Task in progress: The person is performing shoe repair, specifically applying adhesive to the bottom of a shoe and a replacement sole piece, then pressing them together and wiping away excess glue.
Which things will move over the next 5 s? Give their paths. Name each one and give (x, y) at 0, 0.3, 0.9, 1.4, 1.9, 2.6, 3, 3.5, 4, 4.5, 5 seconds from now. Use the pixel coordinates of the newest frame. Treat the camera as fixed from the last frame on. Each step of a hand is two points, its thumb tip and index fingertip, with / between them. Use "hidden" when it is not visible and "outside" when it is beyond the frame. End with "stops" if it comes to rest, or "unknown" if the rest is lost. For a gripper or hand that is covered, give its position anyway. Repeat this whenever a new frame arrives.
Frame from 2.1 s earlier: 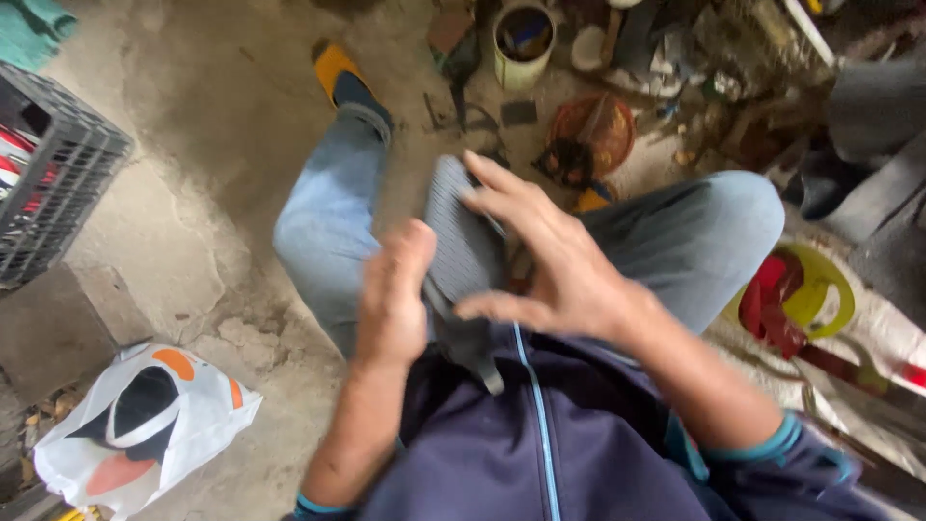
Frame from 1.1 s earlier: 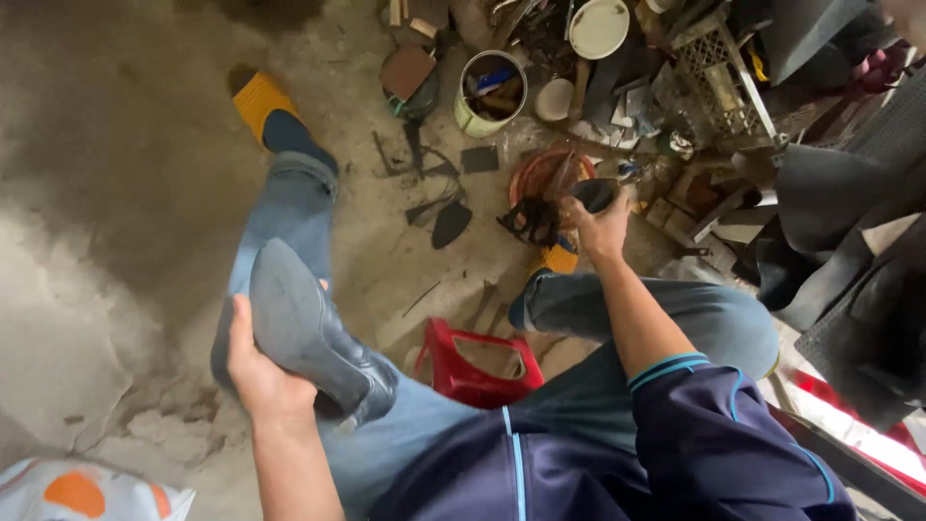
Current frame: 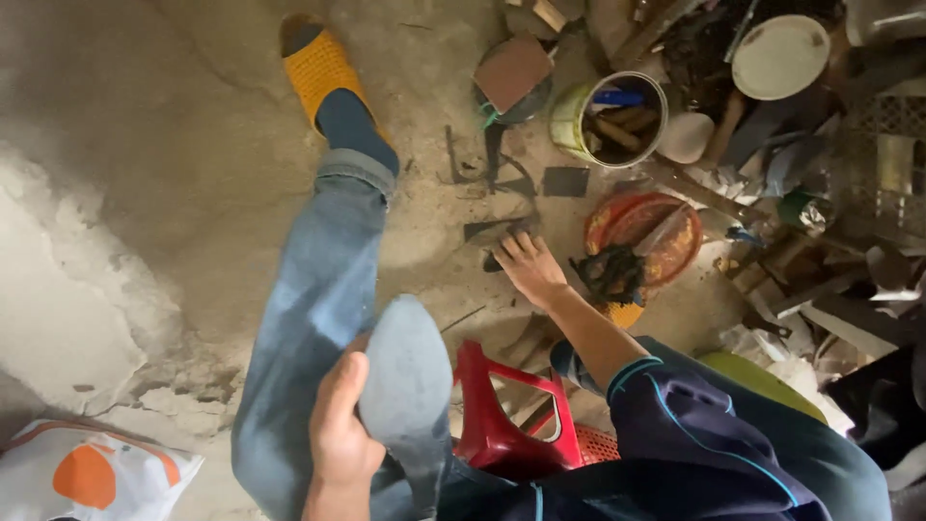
black high-heeled ankle boot: (408, 402) (424, 404) outside outside outside outside outside outside outside outside outside
textured rubber half sole: (498, 259) (506, 259) outside outside outside outside outside outside outside outside outside
left hand: (354, 357)/(388, 330) (375, 356)/(412, 350) outside outside outside outside outside outside outside outside outside
right hand: (517, 270)/(497, 247) (522, 263)/(519, 256) outside outside outside outside outside outside outside outside outside

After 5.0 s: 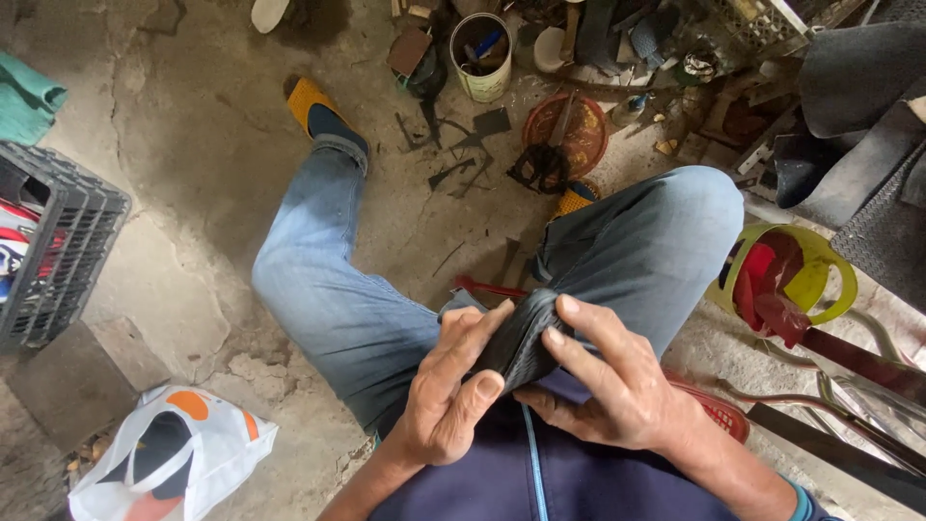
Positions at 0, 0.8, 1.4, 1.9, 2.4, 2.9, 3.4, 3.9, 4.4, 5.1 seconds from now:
black high-heeled ankle boot: (503, 347) (514, 310) (522, 300) (521, 286) (502, 268) (441, 258) (470, 284) (476, 293) (485, 305) (502, 295)
textured rubber half sole: (534, 344) (539, 304) (545, 287) (543, 291) (513, 305) (389, 287) (407, 278) (432, 287) (427, 282) (448, 286)
left hand: (491, 377)/(503, 306) (506, 336)/(506, 274) (517, 296)/(520, 245) (514, 306)/(523, 253) (527, 327)/(514, 268) (352, 281)/(370, 233) (372, 257)/(396, 228) (405, 269)/(413, 263) (401, 249)/(415, 244) (436, 261)/(444, 246)
right hand: (523, 391)/(552, 333) (528, 365)/(555, 275) (534, 342)/(558, 245) (529, 338)/(559, 268) (529, 338)/(525, 318) (445, 328)/(491, 230) (458, 333)/(464, 249) (474, 340)/(467, 249) (494, 324)/(503, 315) (506, 326)/(524, 266)

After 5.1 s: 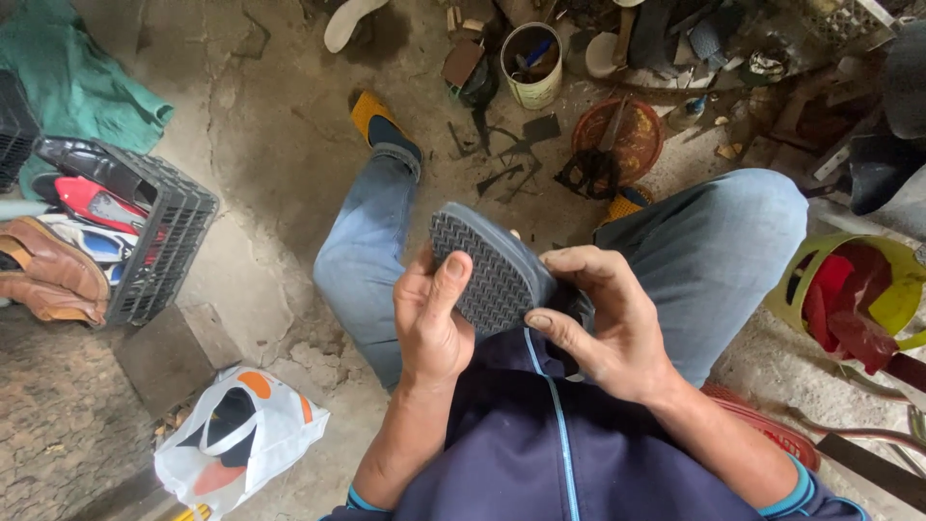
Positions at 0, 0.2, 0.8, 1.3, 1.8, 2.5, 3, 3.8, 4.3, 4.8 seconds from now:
black high-heeled ankle boot: (532, 287) (534, 283) (496, 292) (493, 296) (495, 311) (502, 302) (506, 313) (507, 277) (503, 272) (505, 268)
textured rubber half sole: (482, 275) (490, 281) (513, 273) (519, 287) (500, 276) (522, 284) (524, 290) (537, 287) (525, 284) (510, 297)
left hand: (469, 249)/(478, 237) (487, 262)/(491, 241) (509, 287)/(500, 244) (475, 296)/(490, 245) (459, 260)/(488, 247) (487, 282)/(508, 238) (492, 294)/(516, 235) (505, 314)/(513, 253) (500, 314)/(505, 258) (483, 316)/(493, 269)
right hand: (538, 318)/(557, 261) (538, 323)/(555, 264) (512, 335)/(537, 271) (517, 340)/(543, 273) (527, 323)/(505, 256) (516, 336)/(540, 285) (523, 346)/(522, 267) (526, 331)/(536, 304) (522, 333)/(528, 310) (520, 337)/(520, 315)

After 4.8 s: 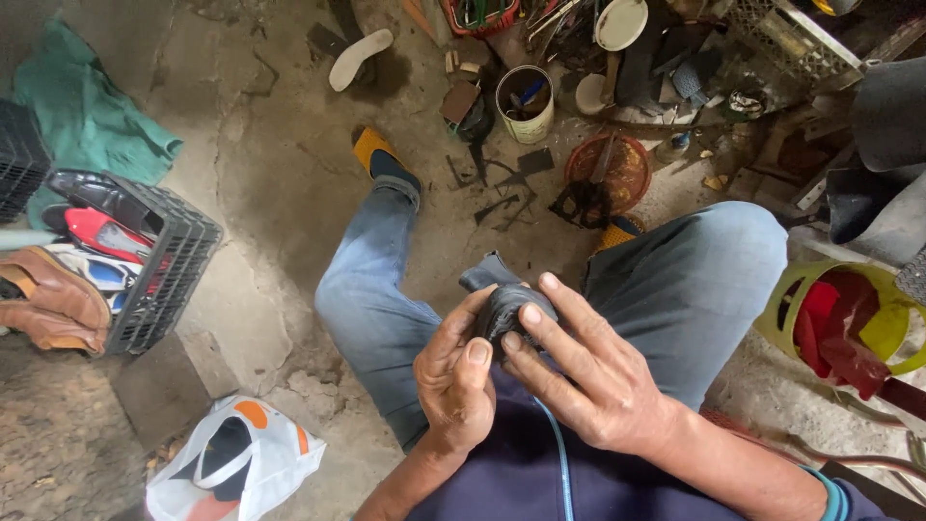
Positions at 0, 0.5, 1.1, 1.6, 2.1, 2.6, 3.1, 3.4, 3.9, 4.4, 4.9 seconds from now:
black high-heeled ankle boot: (501, 297) (501, 298) (517, 298) (519, 315) (535, 335) (518, 353) (517, 358) (528, 365) (525, 377) (532, 372) (532, 339)
textured rubber half sole: (505, 324) (476, 303) (462, 288) (473, 289) (481, 326) (488, 295) (491, 299) (487, 331) (477, 359) (498, 350) (513, 285)
left hand: (479, 343)/(489, 297) (485, 326)/(466, 274) (440, 288)/(419, 257) (449, 280)/(436, 240) (490, 364)/(450, 290) (492, 331)/(474, 253) (496, 344)/(477, 262) (492, 376)/(467, 284) (490, 416)/(464, 339) (507, 397)/(483, 318) (505, 301)/(509, 243)
right hand: (515, 363)/(514, 341) (516, 343)/(488, 305) (488, 332)/(492, 255) (486, 336)/(489, 269) (509, 386)/(509, 312) (541, 330)/(504, 297) (529, 351)/(509, 303) (528, 377)/(510, 322) (528, 411)/(508, 360) (543, 362)/(517, 354) (537, 284)/(529, 296)

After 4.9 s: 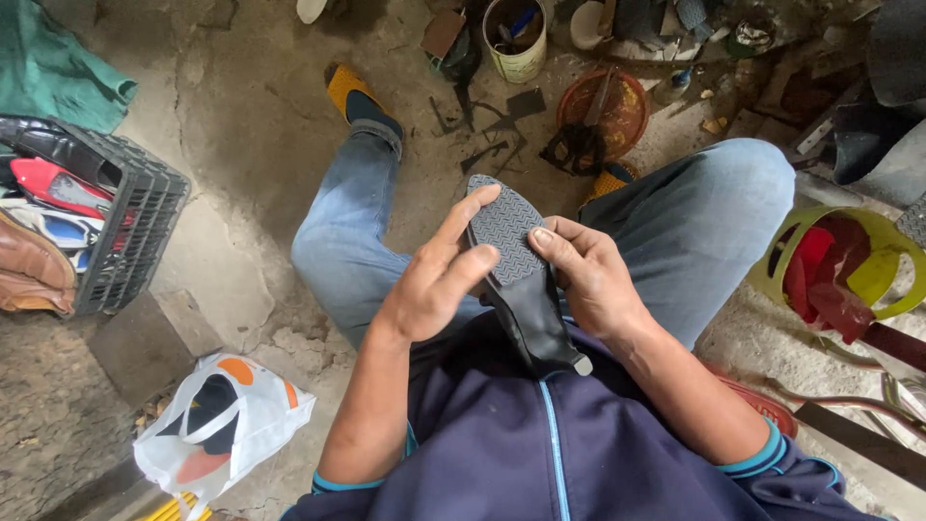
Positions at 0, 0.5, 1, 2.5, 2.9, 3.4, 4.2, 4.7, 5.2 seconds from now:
black high-heeled ankle boot: (524, 289) (519, 296) (517, 304) (538, 317) (476, 287) (433, 306) (425, 338) (452, 270) (450, 254)
textured rubber half sole: (503, 232) (502, 241) (500, 246) (559, 251) (484, 225) (418, 259) (447, 305) (489, 259) (482, 248)
left hand: (495, 248)/(498, 185) (498, 281)/(494, 189) (495, 294)/(492, 197) (494, 343)/(481, 263) (457, 288)/(431, 207) (414, 311)/(396, 212) (429, 355)/(453, 248) (446, 317)/(407, 238) (449, 317)/(411, 288)
right hand: (529, 230)/(520, 244) (528, 244)/(522, 258) (553, 242)/(512, 263) (565, 293)/(570, 268) (495, 270)/(508, 252) (439, 300)/(443, 275) (464, 260)/(458, 236) (537, 213)/(532, 194) (547, 209)/(545, 199)

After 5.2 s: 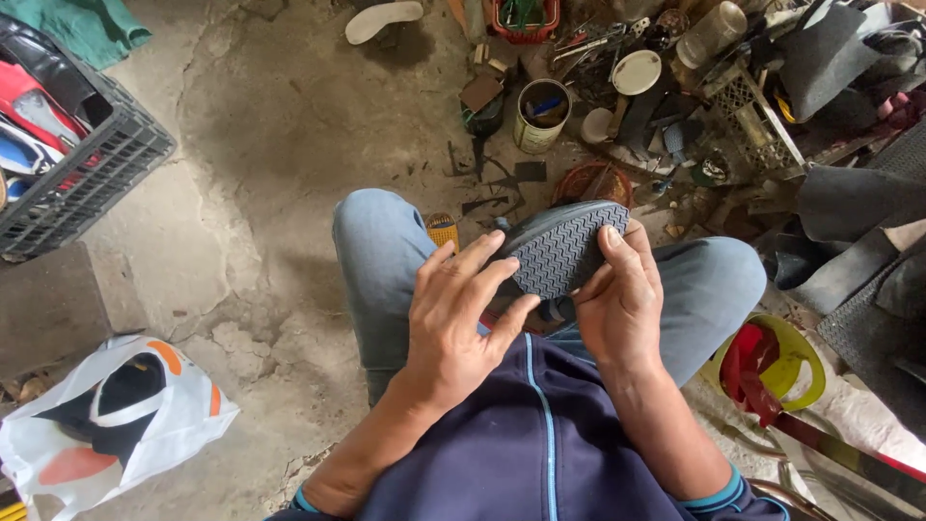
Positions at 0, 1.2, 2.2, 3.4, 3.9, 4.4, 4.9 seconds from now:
black high-heeled ankle boot: (532, 253) (500, 259) (502, 243) (518, 222) (505, 260) (488, 269) (490, 275)
textured rubber half sole: (564, 253) (514, 271) (526, 241) (536, 223) (527, 268) (512, 286) (501, 291)
left hand: (538, 301)/(519, 265) (499, 309)/(463, 280) (509, 276)/(468, 241) (511, 250)/(499, 220) (504, 300)/(501, 234) (488, 308)/(473, 256) (502, 318)/(489, 276)
right hand: (613, 237)/(606, 231) (557, 253)/(556, 209) (571, 219)/(563, 189) (577, 203)/(564, 175) (565, 258)/(546, 208) (545, 282)/(504, 243) (535, 276)/(491, 236)

